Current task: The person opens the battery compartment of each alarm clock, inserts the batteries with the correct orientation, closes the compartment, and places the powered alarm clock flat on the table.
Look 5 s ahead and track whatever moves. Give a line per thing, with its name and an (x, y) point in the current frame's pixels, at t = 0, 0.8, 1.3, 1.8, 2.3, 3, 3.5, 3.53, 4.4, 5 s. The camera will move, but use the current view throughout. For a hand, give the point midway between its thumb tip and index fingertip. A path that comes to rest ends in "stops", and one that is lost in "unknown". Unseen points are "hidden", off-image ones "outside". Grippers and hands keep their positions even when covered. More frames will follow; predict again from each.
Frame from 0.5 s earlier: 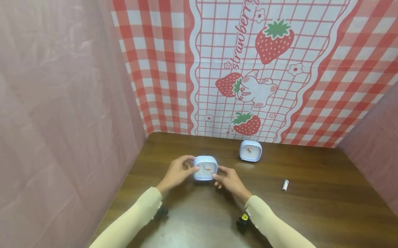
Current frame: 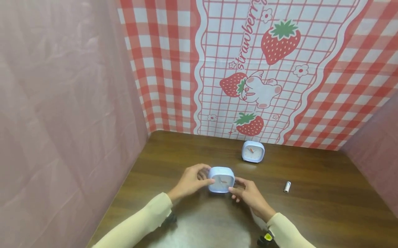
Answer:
light blue alarm clock: (221, 180) (236, 196) (235, 198) (236, 198) (235, 198) (236, 199) (235, 205) stops
left hand: (217, 175) (231, 191) (231, 194) (230, 195) (225, 191) (229, 197) (227, 202) stops
right hand: (233, 182) (248, 198) (248, 200) (249, 201) (253, 194) (251, 195) (248, 203) stops

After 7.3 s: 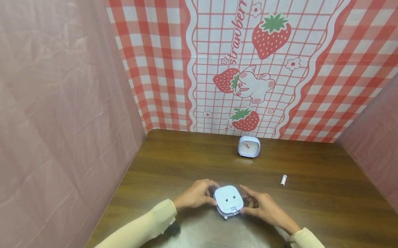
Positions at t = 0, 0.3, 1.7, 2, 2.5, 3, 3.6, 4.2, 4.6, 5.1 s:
light blue battery cover: (231, 207) (230, 208) (227, 207) (226, 207) (225, 207) (225, 206) (226, 206) (229, 201) (232, 199) (241, 198)
right hand: (243, 198) (241, 200) (232, 211) (232, 211) (234, 210) (232, 208) (232, 203) (236, 199) (239, 197) (246, 195)

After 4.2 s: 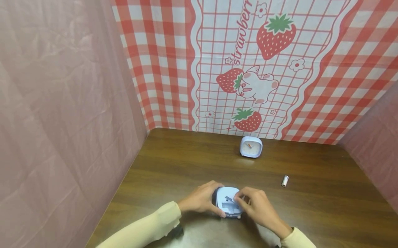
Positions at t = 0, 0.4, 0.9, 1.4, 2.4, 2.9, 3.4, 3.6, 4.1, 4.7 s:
light blue battery cover: (231, 201) (235, 199) (243, 198) (253, 199) (265, 210) stops
right hand: (238, 199) (241, 196) (248, 195) (259, 196) (272, 206) (272, 205) (288, 181) (288, 178) stops

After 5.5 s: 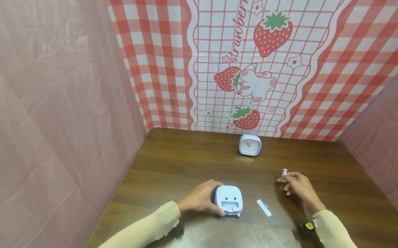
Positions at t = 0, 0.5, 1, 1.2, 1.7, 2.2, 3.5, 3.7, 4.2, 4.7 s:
white AA battery: (284, 174) (285, 172) (284, 178) (282, 179) (281, 180) (278, 182) (268, 190) (267, 191) (262, 194) (258, 198)
right hand: (285, 175) (285, 171) (285, 174) (287, 175) (288, 177) (285, 179) (276, 185) (275, 187) (270, 190) (266, 195)

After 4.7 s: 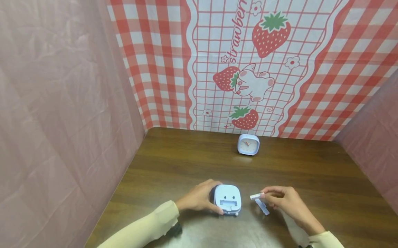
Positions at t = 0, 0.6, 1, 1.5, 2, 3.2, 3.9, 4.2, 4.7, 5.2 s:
white AA battery: (256, 196) (250, 200) (245, 202) (240, 203) (233, 203) (228, 203) (227, 204) (226, 204) (227, 204) (230, 204)
right hand: (264, 193) (259, 198) (253, 200) (249, 200) (240, 201) (237, 201) (234, 202) (231, 204) (233, 202) (247, 201)

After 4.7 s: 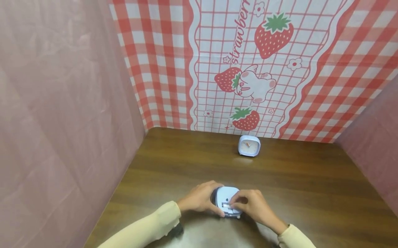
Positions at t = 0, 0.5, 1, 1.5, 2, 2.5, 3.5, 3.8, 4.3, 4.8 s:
light blue battery cover: hidden hidden (258, 203) (267, 199) (271, 203) (274, 204) (269, 203) (270, 203) (268, 200) (262, 194)
right hand: (234, 204) (248, 203) (260, 205) (266, 206) (270, 202) (274, 203) (271, 205) (273, 205) (273, 201) (269, 196)

